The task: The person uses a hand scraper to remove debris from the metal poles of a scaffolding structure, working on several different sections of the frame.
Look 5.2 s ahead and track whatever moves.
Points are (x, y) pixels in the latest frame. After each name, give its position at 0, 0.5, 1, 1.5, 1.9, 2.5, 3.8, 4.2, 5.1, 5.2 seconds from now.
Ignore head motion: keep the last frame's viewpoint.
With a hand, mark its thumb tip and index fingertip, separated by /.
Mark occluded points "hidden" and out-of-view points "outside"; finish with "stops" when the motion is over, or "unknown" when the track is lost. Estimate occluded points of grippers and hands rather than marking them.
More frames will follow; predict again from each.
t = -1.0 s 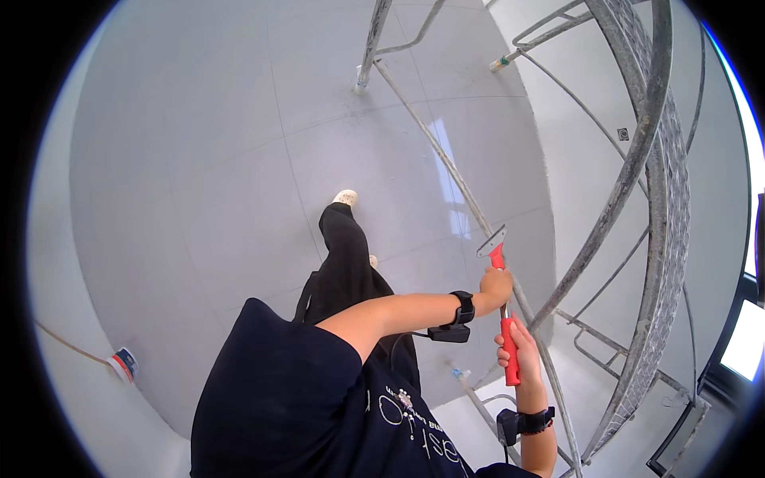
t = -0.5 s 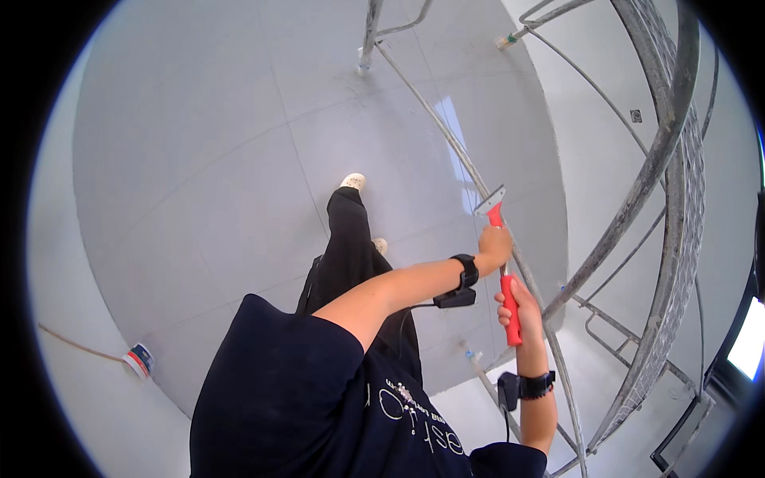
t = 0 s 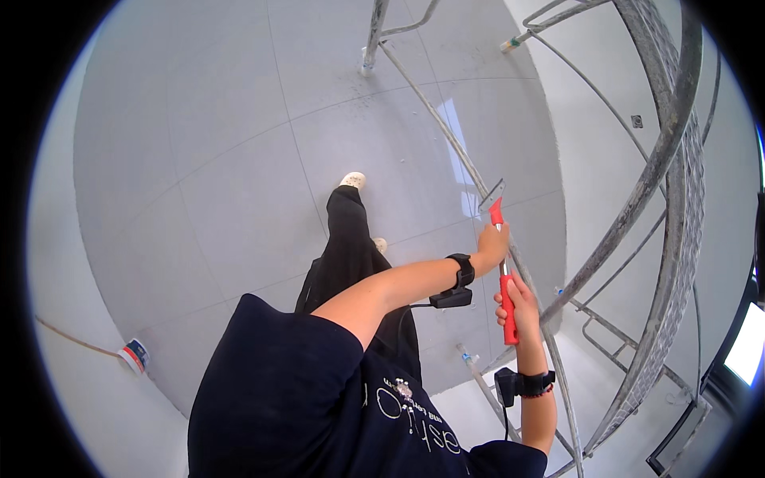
red-handled metal scraper: (503, 265) (525, 299) (520, 295) (517, 275) (516, 294) (522, 291) (527, 300) (526, 297) (496, 265) (493, 263)
left hand: (508, 225)/(501, 237) (535, 257)/(526, 264) (526, 253)/(515, 260) (520, 229)/(509, 236) (523, 250)/(513, 258) (528, 245)/(521, 257) (531, 257)/(523, 266) (530, 253)/(524, 267) (501, 226)/(492, 235) (501, 227)/(491, 235)
right hand: (513, 282)/(512, 270) (530, 323)/(530, 307) (527, 318)/(526, 302) (526, 296)/(524, 280) (522, 314)/(522, 299) (531, 310)/(527, 296) (540, 321)/(534, 308) (541, 316)/(535, 302) (505, 279)/(504, 268) (502, 278)/(502, 267)

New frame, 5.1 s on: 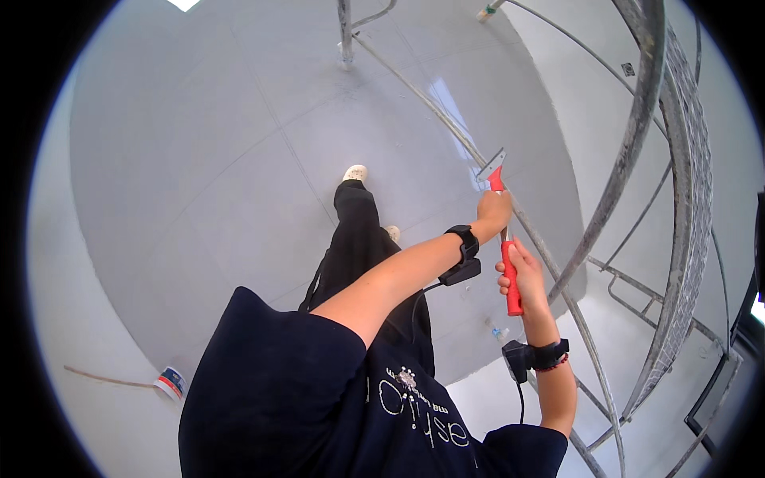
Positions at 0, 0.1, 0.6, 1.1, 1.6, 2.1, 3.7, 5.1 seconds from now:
red-handled metal scraper: (506, 233) (502, 232) (518, 243) (469, 190) (493, 251) (486, 256) (495, 289) (510, 323)
left hand: (506, 192)/(498, 204) (506, 194)/(497, 204) (518, 203)/(509, 211) (469, 166)/(466, 174) (496, 220)/(487, 223) (490, 224)/(479, 226) (506, 262)/(496, 260) (520, 298)/(512, 293)
right hand: (515, 246)/(513, 235) (512, 246)/(512, 234) (532, 258)/(527, 248) (477, 203)/(475, 194) (494, 276)/(500, 260) (487, 281)/(493, 264) (493, 321)/(500, 302) (514, 358)/(515, 337)

